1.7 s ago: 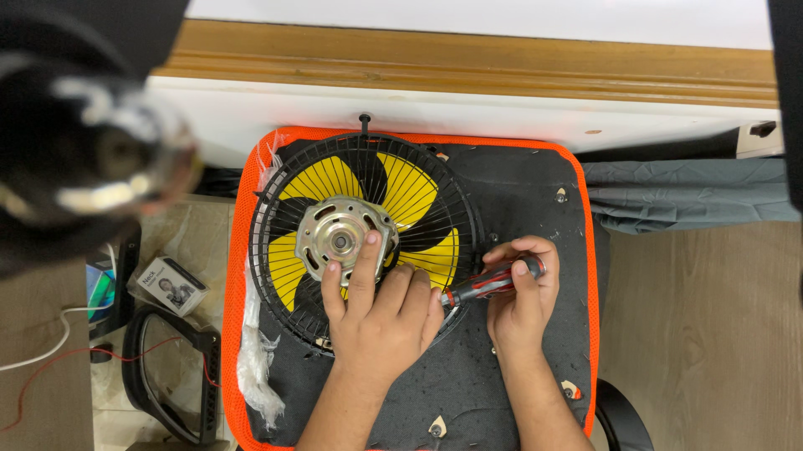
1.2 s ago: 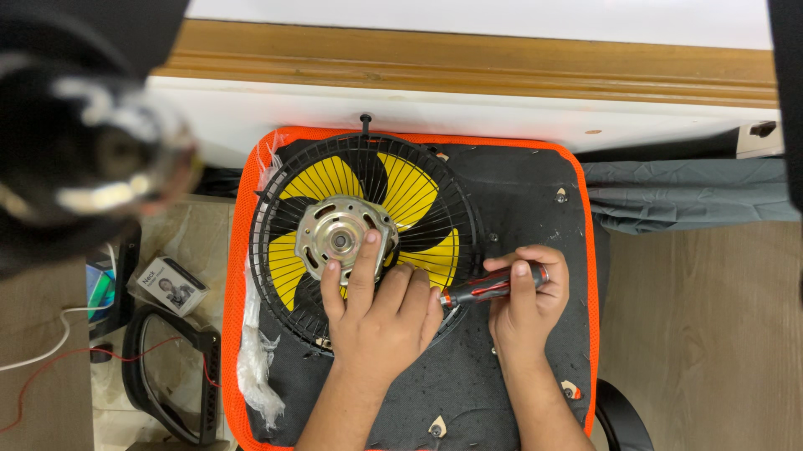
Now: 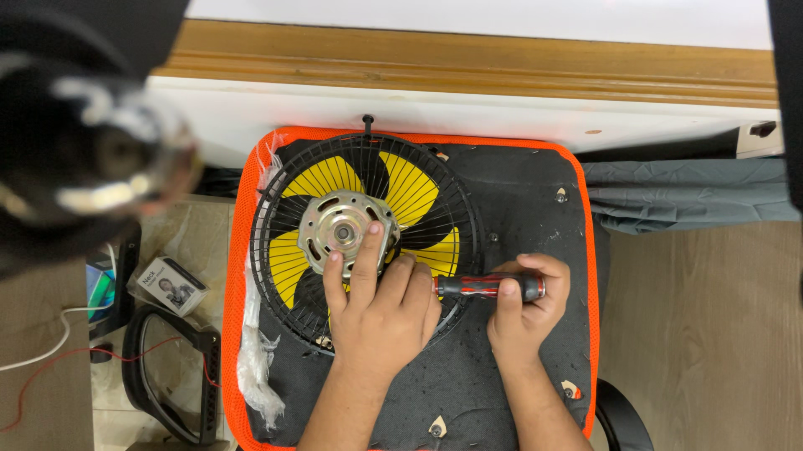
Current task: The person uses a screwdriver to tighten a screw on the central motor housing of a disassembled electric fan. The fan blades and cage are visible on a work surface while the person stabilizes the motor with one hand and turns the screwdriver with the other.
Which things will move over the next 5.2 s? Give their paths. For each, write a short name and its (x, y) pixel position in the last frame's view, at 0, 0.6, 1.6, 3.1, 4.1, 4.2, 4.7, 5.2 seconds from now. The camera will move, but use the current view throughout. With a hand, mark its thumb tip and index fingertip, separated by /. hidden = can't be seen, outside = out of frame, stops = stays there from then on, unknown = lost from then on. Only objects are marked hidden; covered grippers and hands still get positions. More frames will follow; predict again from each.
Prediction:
right hand: (504, 280)/(523, 259) (507, 279)/(518, 261) (490, 294)/(513, 271) (491, 282)/(507, 264) (493, 280)/(500, 258) stops

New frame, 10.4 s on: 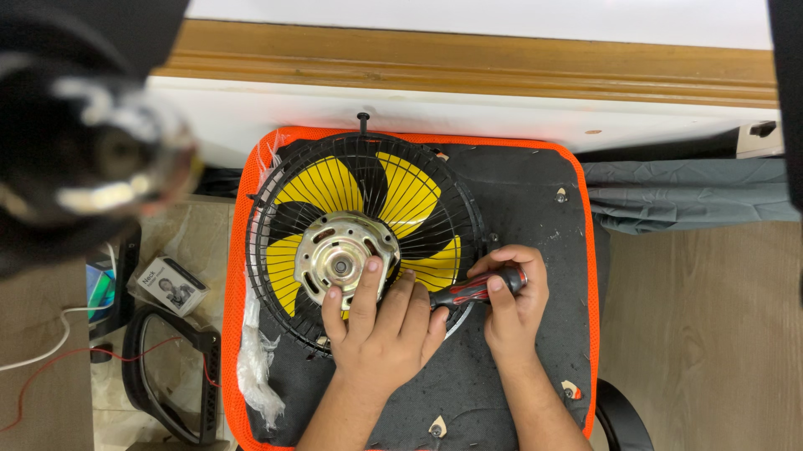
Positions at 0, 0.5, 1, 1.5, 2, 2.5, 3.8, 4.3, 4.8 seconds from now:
red and black screwdriver: (473, 289) (473, 289) (473, 289) (473, 290) (490, 294) (483, 296) (480, 288) stops
right hand: (492, 275)/(495, 255) (494, 274)/(495, 255) (494, 275)/(495, 256) (492, 274)/(496, 258) (533, 282)/(538, 274) (518, 305)/(536, 282) (512, 278)/(519, 264) (510, 279)/(515, 257) (508, 276)/(514, 256)

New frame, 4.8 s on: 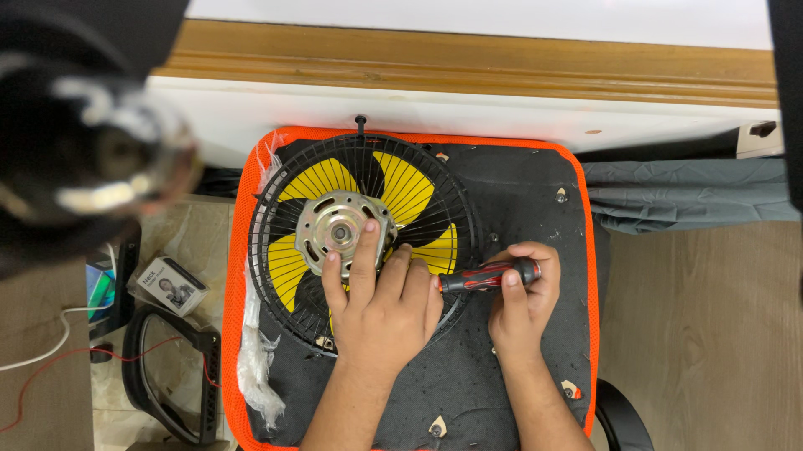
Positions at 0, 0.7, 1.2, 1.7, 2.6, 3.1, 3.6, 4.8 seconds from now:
red and black screwdriver: (479, 278) (477, 285) (478, 279) (498, 279) (481, 286) (479, 283) stops
left hand: (431, 272)/(412, 270) (433, 292)/(416, 281) (432, 276)/(415, 270) (438, 273)/(417, 256) (433, 274)/(414, 264) stops
right hand: (508, 270)/(514, 251) (504, 269)/(507, 251) (504, 268)/(516, 249) (542, 278)/(552, 264) (504, 278)/(525, 262) (503, 281)/(518, 262) (506, 268)/(514, 259) (503, 273)/(508, 254)

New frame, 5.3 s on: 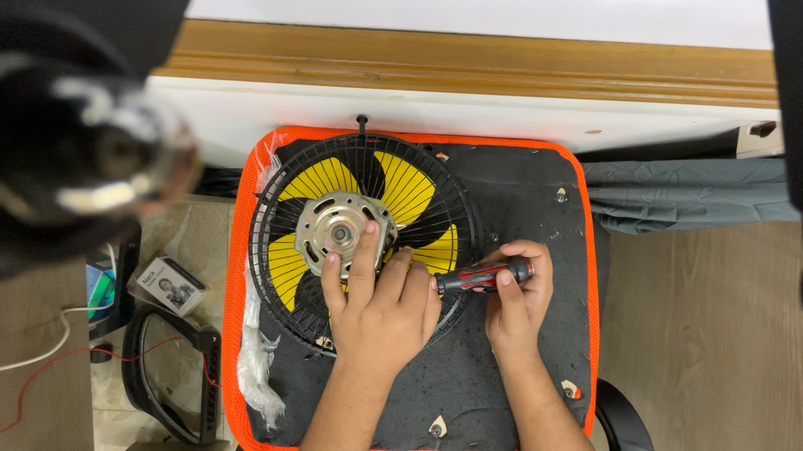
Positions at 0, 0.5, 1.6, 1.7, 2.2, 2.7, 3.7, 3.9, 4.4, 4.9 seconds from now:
red and black screwdriver: (474, 277) (473, 276) (474, 277) (474, 277) (473, 277) (492, 279) (482, 282) stops
left hand: (431, 275)/(414, 272) (432, 275)/(415, 273) (430, 283)/(415, 278) (430, 284)/(415, 277) (430, 281)/(415, 277) (445, 275)/(421, 253) (443, 273)/(414, 255) stops
right hand: (501, 269)/(505, 251) (500, 263)/(503, 247) (500, 260)/(501, 245) (499, 260)/(501, 245) (500, 264)/(503, 248) (528, 276)/(543, 260) (505, 287)/(527, 259) (509, 276)/(531, 260) (491, 288)/(522, 264) (502, 297)/(525, 263)

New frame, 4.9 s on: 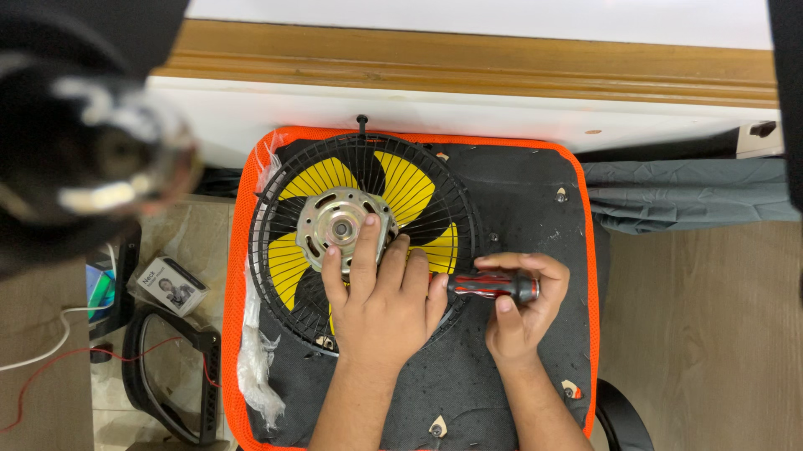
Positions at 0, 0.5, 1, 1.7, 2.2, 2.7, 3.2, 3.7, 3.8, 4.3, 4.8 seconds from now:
right hand: (501, 296)/(524, 261) (495, 289)/(519, 260) (492, 277)/(515, 261) (493, 279)/(512, 258) (492, 281)/(513, 260) (494, 277)/(504, 261) (495, 290)/(515, 265) (502, 291)/(516, 266) (511, 298)/(516, 265) (496, 285)/(514, 266) (499, 278)/(511, 265)

